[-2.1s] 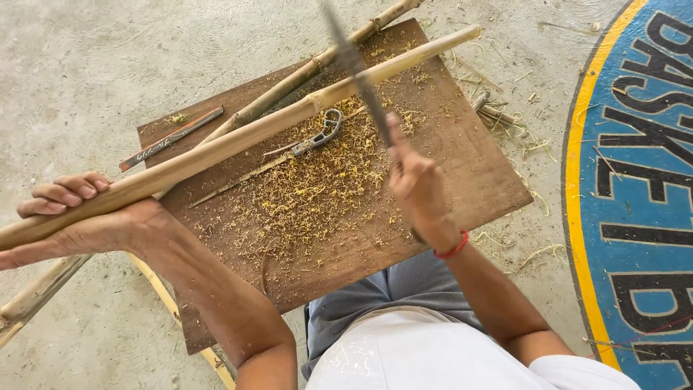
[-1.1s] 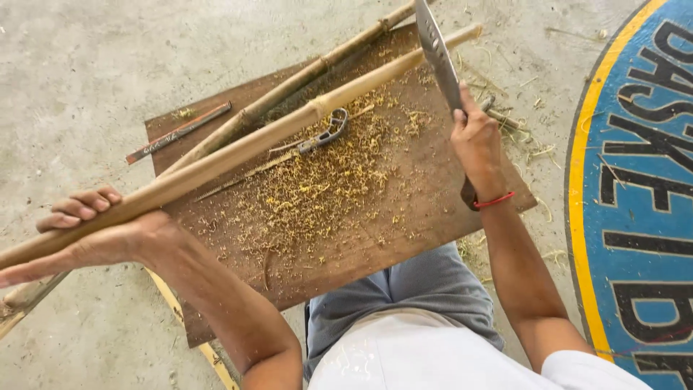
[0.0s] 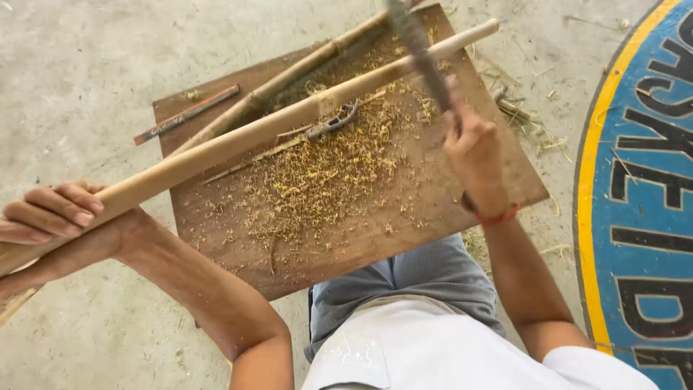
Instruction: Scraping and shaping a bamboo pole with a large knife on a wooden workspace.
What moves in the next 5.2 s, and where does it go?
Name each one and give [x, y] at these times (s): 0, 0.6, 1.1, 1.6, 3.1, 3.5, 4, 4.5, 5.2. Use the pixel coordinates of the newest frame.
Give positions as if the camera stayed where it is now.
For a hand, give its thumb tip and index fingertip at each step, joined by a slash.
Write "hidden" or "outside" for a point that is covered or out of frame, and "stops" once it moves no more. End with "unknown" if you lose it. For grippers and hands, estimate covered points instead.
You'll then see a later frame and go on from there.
pale scraped bamboo pole: [238, 140] [246, 140] [241, 134] [239, 139] [241, 130] [245, 137] [247, 157] [246, 164] [247, 169]
large knife with perforated blade: [431, 76] [422, 93] [388, 96] [409, 90] [390, 96] [444, 79] [370, 95] [339, 108] [373, 85]
left hand: outside/[47, 230] [2, 284]/[62, 225] [3, 279]/[66, 213] [15, 282]/[74, 212] [11, 232]/[79, 189] [24, 270]/[86, 211] [48, 296]/[114, 221] [64, 306]/[120, 232] [90, 332]/[135, 246]
right hand: [450, 113]/[457, 77] [440, 131]/[444, 96] [406, 138]/[408, 102] [421, 131]/[422, 98] [415, 142]/[414, 103] [456, 118]/[463, 95] [393, 131]/[400, 138] [386, 138]/[397, 142] [398, 131]/[410, 139]

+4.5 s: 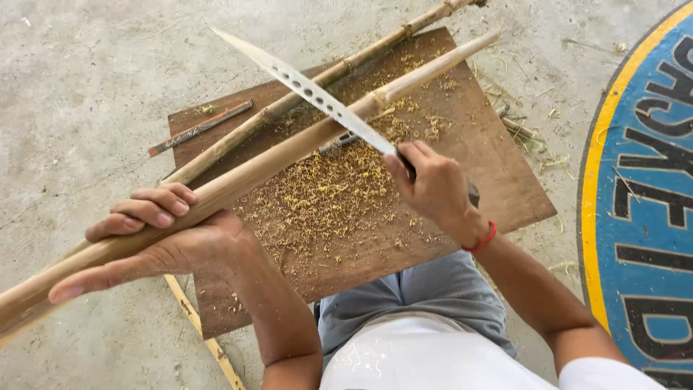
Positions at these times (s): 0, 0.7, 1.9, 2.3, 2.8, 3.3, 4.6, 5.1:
pale scraped bamboo pole: [260, 169] [260, 174] [262, 167] [262, 169] [265, 171] [267, 168] [262, 155] [234, 184]
large knife with perforated blade: [349, 119] [381, 98] [358, 118] [355, 119] [374, 111] [388, 102] [451, 84] [477, 68]
left hand: [81, 301]/[136, 231] [101, 329]/[150, 245] [59, 290]/[131, 234] [95, 322]/[148, 243] [87, 336]/[153, 252] [84, 338]/[158, 251] [33, 284]/[98, 230] outside/[17, 291]
right hand: [394, 149]/[403, 154] [405, 143]/[415, 151] [397, 150]/[408, 153] [400, 162]/[409, 157] [407, 158]/[417, 157] [414, 151]/[423, 153] [464, 119]/[463, 151] [482, 94]/[476, 101]

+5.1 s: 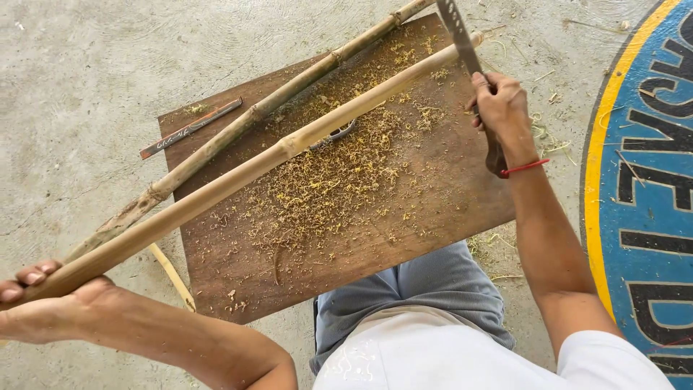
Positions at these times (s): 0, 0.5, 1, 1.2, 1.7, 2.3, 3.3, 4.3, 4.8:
pale scraped bamboo pole: [227, 184] [222, 172] [213, 153] [209, 142] [256, 152] [256, 158] [304, 181] [364, 159] [380, 161]
large knife with perforated blade: [467, 52] [319, 120] [383, 84] [344, 92] [451, 55] [413, 72] [399, 123] [509, 94] [449, 121]
right hand: [473, 78]/[468, 86] [374, 163]/[365, 149] [411, 127]/[409, 118] [377, 146]/[373, 131] [467, 101]/[459, 99] [435, 118]/[428, 130] [436, 161]/[427, 168] [533, 124]/[530, 134] [484, 132]/[493, 139]

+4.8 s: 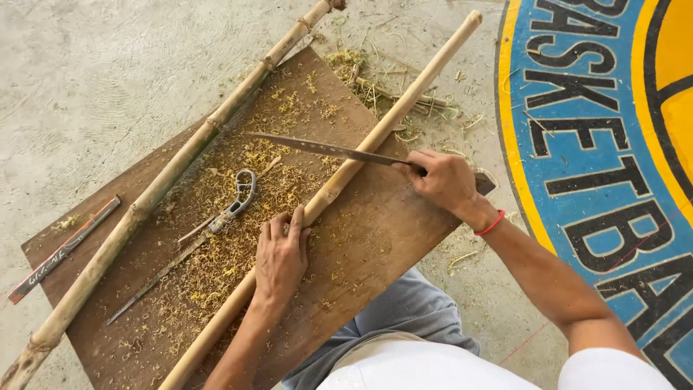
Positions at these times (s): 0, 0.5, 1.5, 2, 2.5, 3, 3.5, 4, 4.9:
pale scraped bamboo pole: [305, 216] [310, 217] [277, 226] [268, 220] [232, 210] [203, 189] [208, 193] [208, 204] [221, 236]
large knife with perforated blade: [363, 156] [409, 92] [427, 82] [438, 84] [439, 95] [431, 97] [378, 129] [368, 128] [370, 133]
left hand: [306, 228]/[298, 206] [309, 230]/[299, 211] [282, 245]/[266, 219] [275, 237]/[255, 232] [163, 277]/[157, 264] [16, 271]/outside [29, 300]/outside outside [49, 362]/[127, 328]
right hand: [400, 160]/[413, 162] [440, 106]/[448, 111] [444, 107]/[450, 112] [454, 106]/[463, 115] [457, 110]/[461, 127] [445, 121]/[445, 137] [422, 145]/[432, 159] [416, 146]/[418, 157] [422, 151]/[418, 151]

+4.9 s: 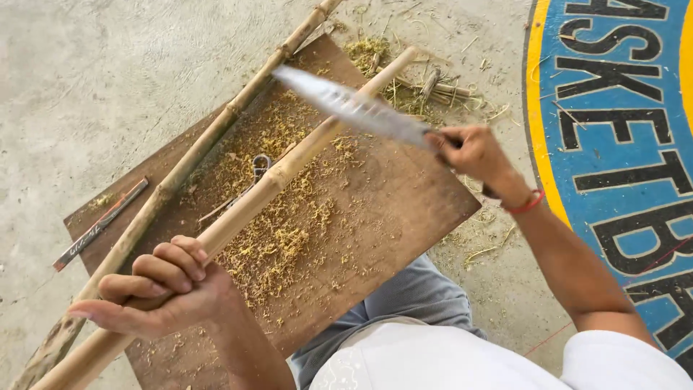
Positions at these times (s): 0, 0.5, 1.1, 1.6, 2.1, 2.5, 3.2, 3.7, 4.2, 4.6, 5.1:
pale scraped bamboo pole: [238, 214] [230, 226] [231, 217] [223, 223] [222, 232] [222, 236] [219, 241] [221, 238] [216, 233] [214, 233] [212, 238]
large knife with perforated blade: [384, 121] [409, 98] [440, 85] [449, 77] [370, 138] [436, 87] [395, 109] [413, 105] [427, 93] [385, 113] [380, 120]
left hand: [88, 317]/[155, 294] [71, 342]/[134, 321] [69, 314]/[139, 298] [54, 348]/[126, 312] [46, 379]/[98, 329] [50, 361]/[122, 337] [39, 373]/[109, 346] [41, 360]/[95, 331] [41, 352]/[105, 333] [35, 356]/[98, 326] [36, 368]/[88, 335]
right hand: [436, 139]/[432, 139] [441, 120]/[443, 128] [460, 102]/[463, 115] [471, 92]/[475, 107] [427, 148]/[440, 160] [456, 106]/[464, 118] [442, 128]/[444, 130] [446, 130]/[451, 138] [456, 119]/[458, 123] [433, 134]/[439, 147] [437, 128]/[441, 134]

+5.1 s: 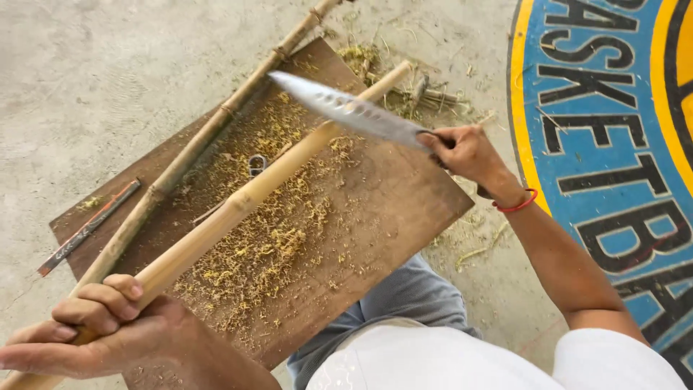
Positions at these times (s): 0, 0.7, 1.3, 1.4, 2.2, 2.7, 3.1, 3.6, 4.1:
pale scraped bamboo pole: [208, 233] [204, 234] [195, 221] [204, 226] [209, 227] [214, 235] [213, 240] [212, 237] [206, 233]
large knife with perforated blade: [377, 121] [453, 85] [430, 79] [429, 82] [380, 121] [384, 119] [399, 111] [397, 120] [403, 110]
left hand: [20, 363]/[76, 330] [21, 358]/[89, 333] [24, 364]/[55, 308] [30, 381]/[55, 321] [27, 376]/[75, 336] outside/[80, 351] outside/[84, 355] outside/[71, 354] [13, 370]/[79, 339]
right hand: [432, 129]/[436, 137] [468, 108]/[471, 119] [453, 98]/[458, 113] [451, 103]/[458, 119] [431, 131]/[435, 139] [433, 133]/[435, 138] [445, 130]/[446, 139] [449, 138]/[451, 144] [443, 126]/[450, 138]

